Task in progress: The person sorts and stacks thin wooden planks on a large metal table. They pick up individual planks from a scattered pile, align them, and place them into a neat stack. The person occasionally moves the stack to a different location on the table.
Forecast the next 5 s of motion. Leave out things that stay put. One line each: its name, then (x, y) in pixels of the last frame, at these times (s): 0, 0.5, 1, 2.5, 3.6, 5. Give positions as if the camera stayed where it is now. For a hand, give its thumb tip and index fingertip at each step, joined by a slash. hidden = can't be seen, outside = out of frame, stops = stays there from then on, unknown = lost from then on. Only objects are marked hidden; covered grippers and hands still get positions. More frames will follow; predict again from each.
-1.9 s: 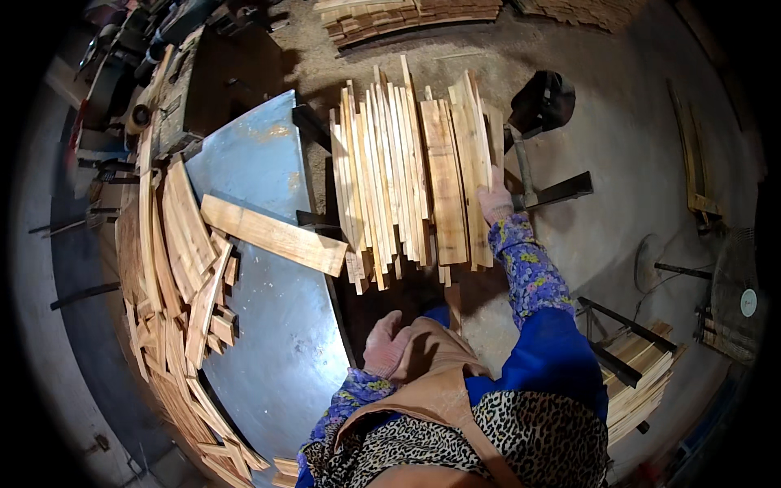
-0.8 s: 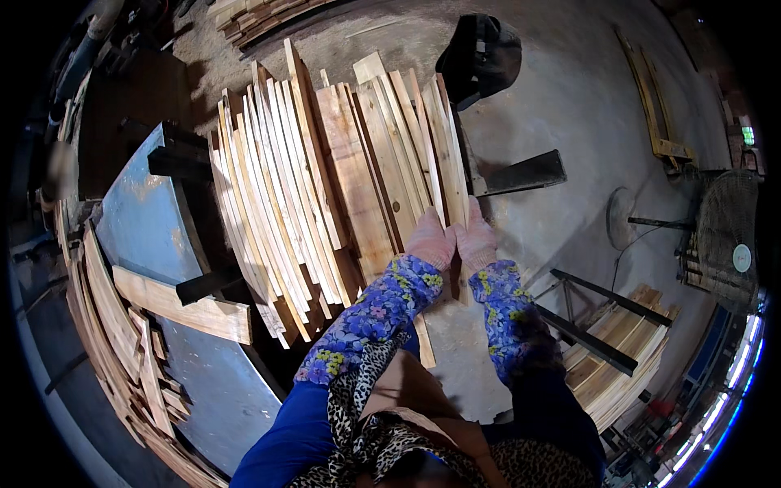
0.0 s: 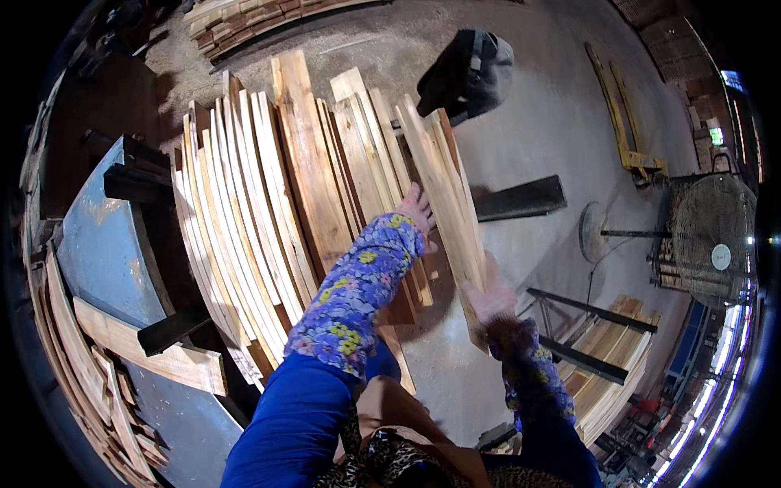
pale wooden plank: (445, 220) (385, 170) hidden hidden hidden hidden
wide wooden plank: (149, 351) (149, 351) (149, 351) outside outside outside
left hand: (432, 246)/(435, 210) (407, 273)/(393, 249) (400, 435)/(395, 421) outside outside outside
right hand: (466, 282)/(484, 249) (384, 205)/(410, 180) (386, 200)/(411, 171) outside outside outside

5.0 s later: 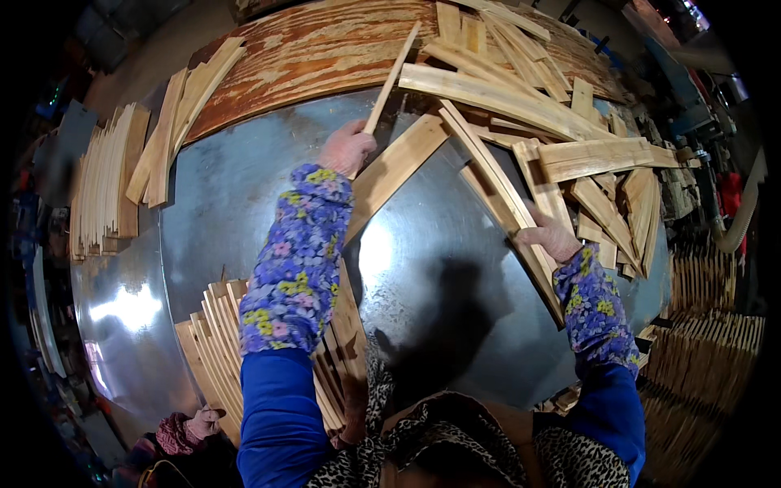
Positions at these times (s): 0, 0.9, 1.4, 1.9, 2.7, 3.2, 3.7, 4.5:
wide wooden plank: (500, 201) (397, 318) (362, 346) (345, 358) (283, 360) (291, 318) (285, 309) (279, 321)
pair of wooden planks: (387, 94) (363, 393) (347, 404) (265, 425) (233, 400) stops
thin wooden plank: (598, 156) (598, 156) (598, 156) (598, 156) (319, 222) (295, 316) (291, 306) (288, 310)
thin wooden plank: hidden (614, 164) (614, 164) (614, 164) (614, 164) (441, 112) (364, 261) (295, 311)
knotted wooden plank: (500, 98) (500, 98) (500, 98) (500, 98) (500, 98) (500, 98) (500, 98) (370, 214)
left hand: (371, 150)/(368, 131) (371, 385)/(388, 376) (402, 410)/(381, 386) (288, 437)/(285, 424) (305, 381)/(297, 367) (336, 363)/(298, 348) (334, 360)/(294, 343) (334, 372)/(283, 356)
right hand: (517, 238)/(513, 213) (417, 369)/(411, 341) (375, 383)/(379, 344) (371, 388)/(359, 357) (351, 251)/(338, 212) (393, 169)/(400, 136) (398, 337)/(389, 311) (334, 190)/(350, 200)

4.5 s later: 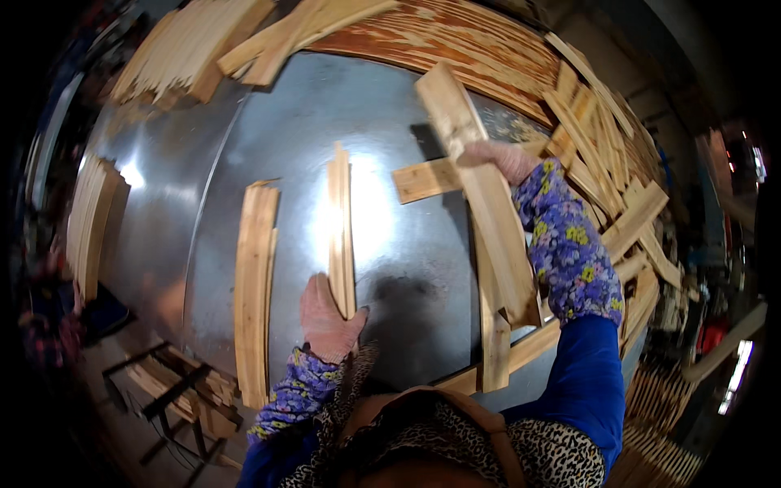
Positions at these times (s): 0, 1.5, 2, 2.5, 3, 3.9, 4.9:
knotted wooden plank: (478, 189) (246, 299) stops
light wooden plank: (492, 311) (492, 311) (354, 323) (361, 277) hidden hidden hidden
stack of aligned planks: hidden (348, 298) (340, 281) (340, 254) (359, 255) (325, 281) (331, 284)
long wooden plank: hidden (523, 254) (523, 254) (478, 199) (544, 254) (544, 254) (415, 263)
long wooden plank: hidden hidden hidden (610, 243) (521, 289) (465, 285) (517, 305)
left hand: (356, 310)/(321, 272) (365, 346)/(327, 303) (357, 339)/(320, 292) (348, 335)/(297, 298) (360, 339)/(313, 294) (340, 325)/(297, 287) (353, 334)/(308, 302)
right hand: (463, 156)/(456, 172) (414, 305)/(431, 282) (353, 301)/(366, 287) (509, 227)/(508, 195) (410, 323)/(407, 282) (499, 329)/(484, 311) (420, 288)/(411, 280)

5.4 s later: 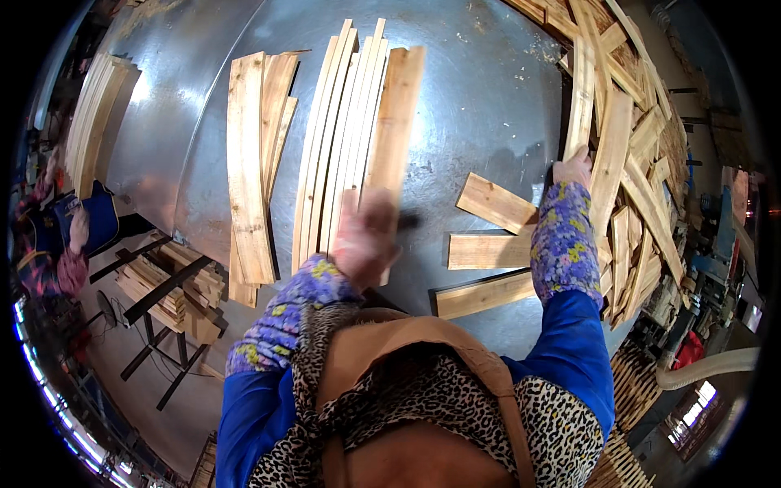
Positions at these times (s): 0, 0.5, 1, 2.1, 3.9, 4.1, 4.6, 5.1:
stack of aligned planks: (339, 146) (339, 146) (339, 146) (339, 146) (277, 135) (296, 130) (278, 123) (278, 123)
knotted wooden plank: (581, 104) (505, 134) (418, 165) hidden hidden hidden hidden hidden
light wooden plank: hidden (548, 185) (548, 185) (548, 185) (390, 151) (325, 168) (313, 131) hidden
thin wooden plank: hidden hidden hidden hidden (535, 197) (535, 197) (596, 182) (594, 154)
long wooden plank: hidden hidden hidden hidden hidden hidden (509, 190) (525, 209)
left hand: (387, 246)/(386, 206) (409, 232)/(377, 178) (396, 230)/(371, 179) (465, 306)/(472, 257) (239, 167)/(242, 159) (250, 159)/(245, 153) (399, 208)/(395, 163) (491, 195)/(488, 142)
right hand: (564, 166)/(586, 147) (515, 201)/(522, 174) (402, 230)/(395, 220) (529, 376)/(532, 376) (380, 135)/(427, 117) (317, 159)/(342, 122) (546, 192)/(545, 158) (513, 221)/(512, 233)

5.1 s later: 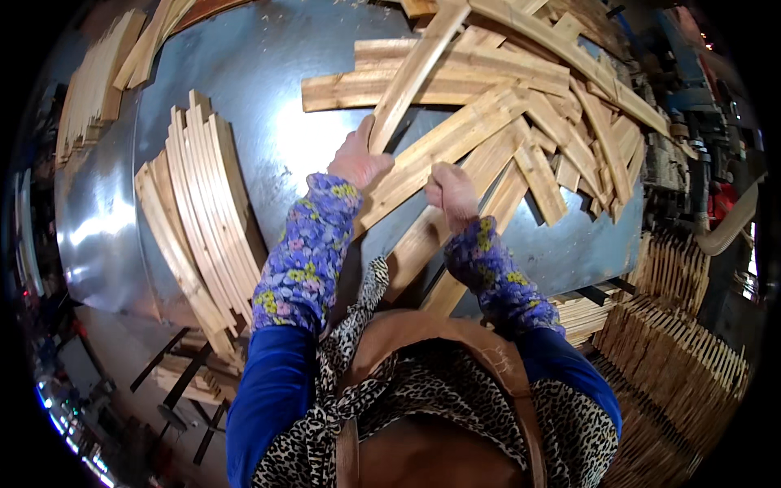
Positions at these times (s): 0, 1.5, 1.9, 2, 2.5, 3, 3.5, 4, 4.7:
stack of aligned planks: (217, 207) (217, 207) (217, 207) (217, 207) (235, 234) (221, 223) stops
long wooden plank: (437, 152) (256, 161) (161, 233) (164, 238) (170, 249) (169, 249) (169, 249) (169, 249) hidden
tan wooden plank: (433, 226) (433, 226) (433, 226) (433, 226) (433, 226) (450, 238) (342, 187) (381, 278) (154, 254)
thin wooden plank: hidden hidden hidden hidden hidden hidden hidden (355, 146) (346, 130)
left hand: (391, 161)/(369, 122) (245, 210)/(215, 166) (174, 246)/(153, 243) (179, 254)/(156, 252) (178, 267)/(163, 262) (401, 245)/(392, 223) (326, 250)/(311, 241) (387, 267)/(368, 237) (185, 271)/(162, 267)
right hand: (433, 168)/(439, 179) (344, 113)/(312, 79) (486, 76)/(475, 32) (456, 82)/(450, 44) (267, 176)/(284, 152) (463, 201)/(503, 179) (498, 148)/(511, 119) (425, 245)/(407, 231) (372, 162)/(377, 119)

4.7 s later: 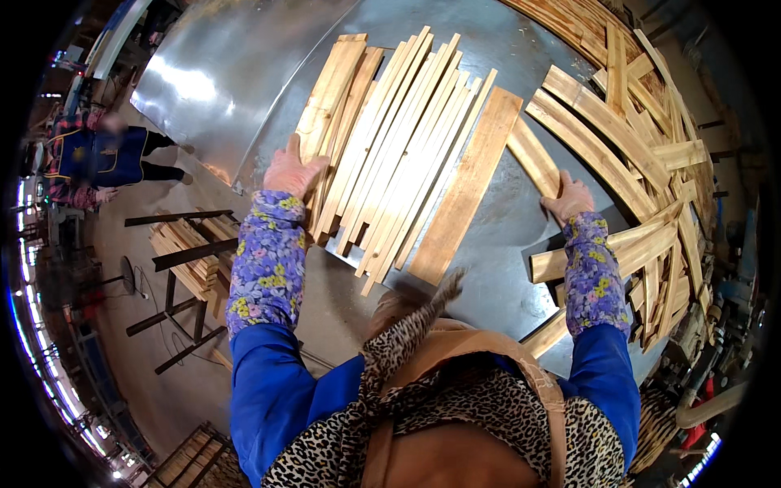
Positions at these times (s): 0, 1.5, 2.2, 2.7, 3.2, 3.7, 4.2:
thin wooden plank: (537, 165) (339, 136) (331, 111) (342, 102) (342, 108) hidden hidden
knotted wooden plank: hidden hidden (477, 124) (519, 140) (470, 200) (455, 181) (464, 143)
light wooden plank: (604, 124) (604, 124) (604, 124) (604, 124) (619, 127) (608, 120) (536, 184)
left hand: (324, 158)/(293, 135) (334, 160)/(329, 132) (327, 169)/(311, 142) (330, 165)/(312, 141) (358, 180)/(343, 157) (461, 249)/(454, 235) (467, 223)/(461, 197)
right hand: (545, 203)/(564, 175) (423, 156)/(436, 143) (479, 155)/(457, 142) (515, 175)/(500, 161) (630, 144)/(642, 139) (615, 151)/(619, 121) (488, 205)/(489, 205)

